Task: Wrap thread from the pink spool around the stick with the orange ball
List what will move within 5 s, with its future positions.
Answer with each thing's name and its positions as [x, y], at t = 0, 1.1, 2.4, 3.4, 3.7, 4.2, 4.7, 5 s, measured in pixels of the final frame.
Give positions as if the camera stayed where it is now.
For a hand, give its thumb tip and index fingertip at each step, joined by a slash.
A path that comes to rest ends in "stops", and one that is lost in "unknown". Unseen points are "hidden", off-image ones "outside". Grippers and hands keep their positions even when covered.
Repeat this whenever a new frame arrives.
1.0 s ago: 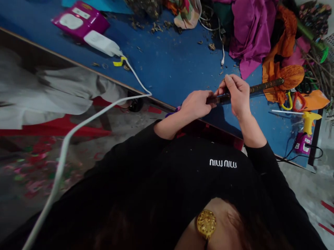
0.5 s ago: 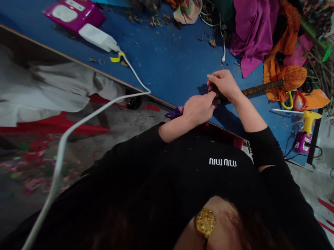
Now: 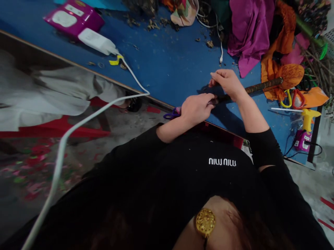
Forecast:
brown stick with orange ball: [256, 88] [264, 80] [263, 68] [257, 86] [257, 87] [258, 89] [244, 83] [226, 90]
thin dark thread: hidden hidden [228, 96] [224, 88] [222, 89] [228, 92] [234, 94] [232, 97]
left hand: [211, 105]/[215, 98] [197, 105]/[203, 99] [215, 95]/[219, 89] [214, 101]/[217, 96] [214, 101]/[216, 97] [214, 103]/[218, 97] [200, 99]/[205, 92] [178, 102]/[184, 95]

